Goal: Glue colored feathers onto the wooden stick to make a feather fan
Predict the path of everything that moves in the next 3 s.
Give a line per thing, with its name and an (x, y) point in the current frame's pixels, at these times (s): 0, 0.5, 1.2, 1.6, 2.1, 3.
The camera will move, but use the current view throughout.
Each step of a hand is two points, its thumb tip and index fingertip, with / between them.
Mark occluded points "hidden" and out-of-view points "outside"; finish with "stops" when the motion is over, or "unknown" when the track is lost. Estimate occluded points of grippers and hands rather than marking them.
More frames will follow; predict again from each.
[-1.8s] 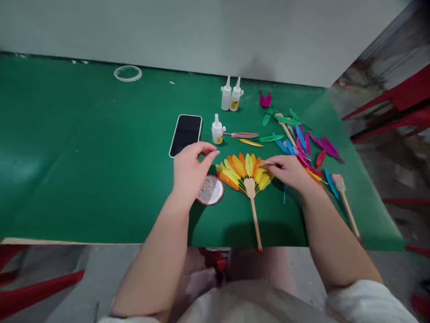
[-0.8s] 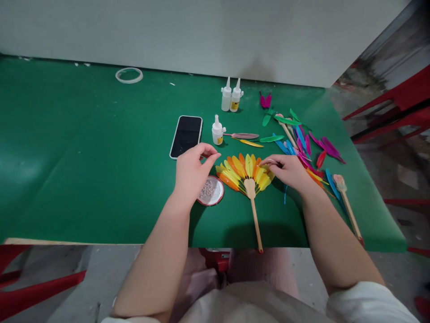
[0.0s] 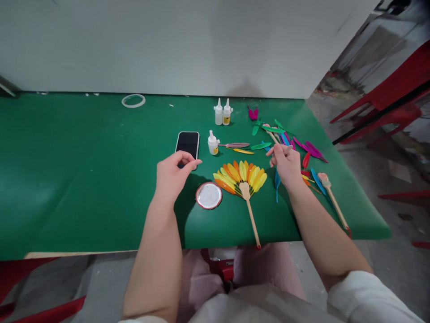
white glue bottle with yellow label: (212, 144) (210, 145) (207, 153) (170, 147) (120, 184) (149, 181)
pink tweezers: (281, 150) hidden hidden (257, 159) (244, 166) (238, 168)
left hand: (198, 160)/(194, 165) (199, 165)/(198, 160) (212, 163)/(205, 152) (144, 145)/(177, 145) (88, 167)/(150, 170) (99, 170)/(145, 176)
right hand: (273, 142)/(267, 154) (207, 150)/(217, 119) (205, 151)/(221, 116) (232, 155)/(225, 153) (244, 142)/(220, 165) (220, 165)/(227, 176)

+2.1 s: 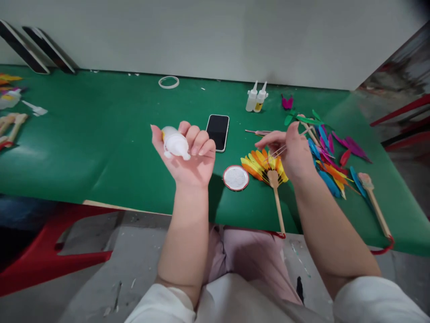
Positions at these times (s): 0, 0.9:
white glue bottle with yellow label: (175, 143) (196, 147)
pink tweezers: (288, 145) (277, 150)
right hand: (295, 118)/(258, 144) (258, 145)/(261, 158)

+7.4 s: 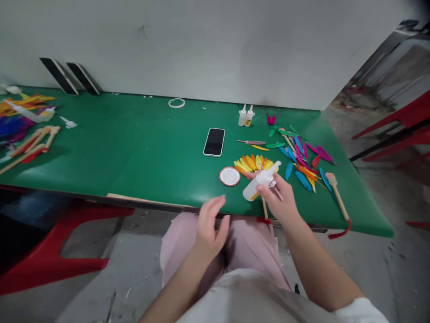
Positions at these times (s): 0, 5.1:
white glue bottle with yellow label: (259, 183) (292, 180)
right hand: (254, 187)/(251, 178) (289, 175)/(286, 177)

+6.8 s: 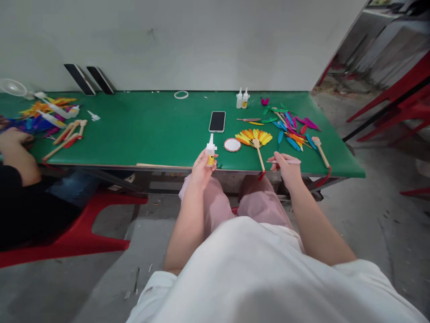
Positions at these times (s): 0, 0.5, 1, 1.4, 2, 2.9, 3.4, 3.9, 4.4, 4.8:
white glue bottle with yellow label: (210, 152) (211, 115) (202, 116) (201, 120) (200, 122) (202, 121) (196, 122) stops
pink tweezers: (285, 161) (263, 134) (250, 130) (248, 130) (247, 134) (248, 130) (246, 132) (245, 133) (243, 134) (236, 139)
left hand: (209, 151)/(210, 148) (200, 106)/(210, 111) (189, 106)/(206, 112) (189, 112)/(204, 115) (189, 114)/(203, 115) (191, 116)/(204, 117) (185, 117)/(198, 118) stops
right hand: (273, 151)/(269, 158) (250, 131)/(253, 136) (239, 129)/(243, 131) (238, 133)/(242, 131) (239, 137)/(239, 135) (242, 132)/(240, 132) (241, 133)/(238, 135) (240, 134)/(237, 136) (239, 135)/(236, 135) (231, 140)/(228, 142)

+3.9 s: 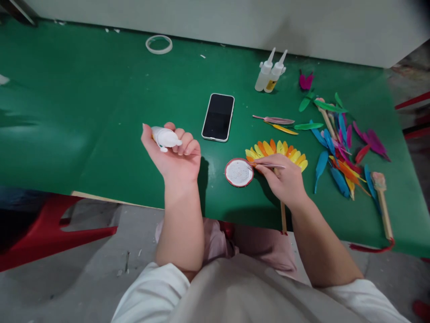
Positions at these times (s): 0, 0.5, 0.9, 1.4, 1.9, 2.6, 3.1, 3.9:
white glue bottle with yellow label: (165, 137) (167, 136) (168, 136) (168, 136) (168, 136) (185, 138) (215, 153) (220, 154)
pink tweezers: (267, 165) (265, 167) (251, 179) (246, 178) (244, 180) (250, 173) (257, 169) (258, 169)
left hand: (141, 122)/(170, 136) (143, 120)/(170, 133) (144, 119)/(171, 133) (143, 119)/(171, 132) (145, 121)/(171, 133) (162, 112)/(189, 131) (214, 126)/(220, 146) (225, 129)/(224, 147)
right hand: (258, 165)/(252, 165) (256, 167)/(250, 165) (241, 178)/(234, 180) (239, 178)/(232, 180) (238, 179)/(231, 180) (242, 173)/(238, 174) (250, 169)/(245, 168) (251, 169)/(246, 168)

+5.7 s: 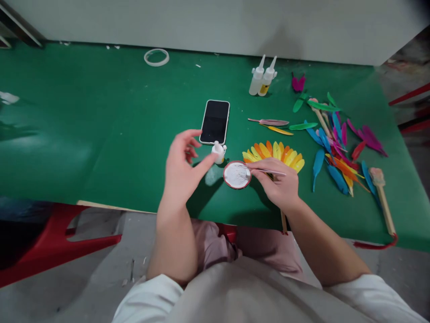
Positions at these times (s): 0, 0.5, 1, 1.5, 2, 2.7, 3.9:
pink tweezers: (266, 170) (273, 171) (273, 171) (273, 171) (279, 170) (263, 173) (255, 171)
left hand: (217, 156)/(207, 136) (243, 159)/(245, 163) (245, 163)/(243, 165) (246, 160)/(244, 163) (243, 156)/(244, 164) (250, 162)/(249, 172) (237, 172)/(236, 173)
right hand: (253, 170)/(246, 169) (259, 170)/(255, 165) (259, 171)/(256, 164) (259, 171)/(257, 165) (266, 170)/(264, 164) (251, 167)/(246, 165) (252, 172)/(248, 172)

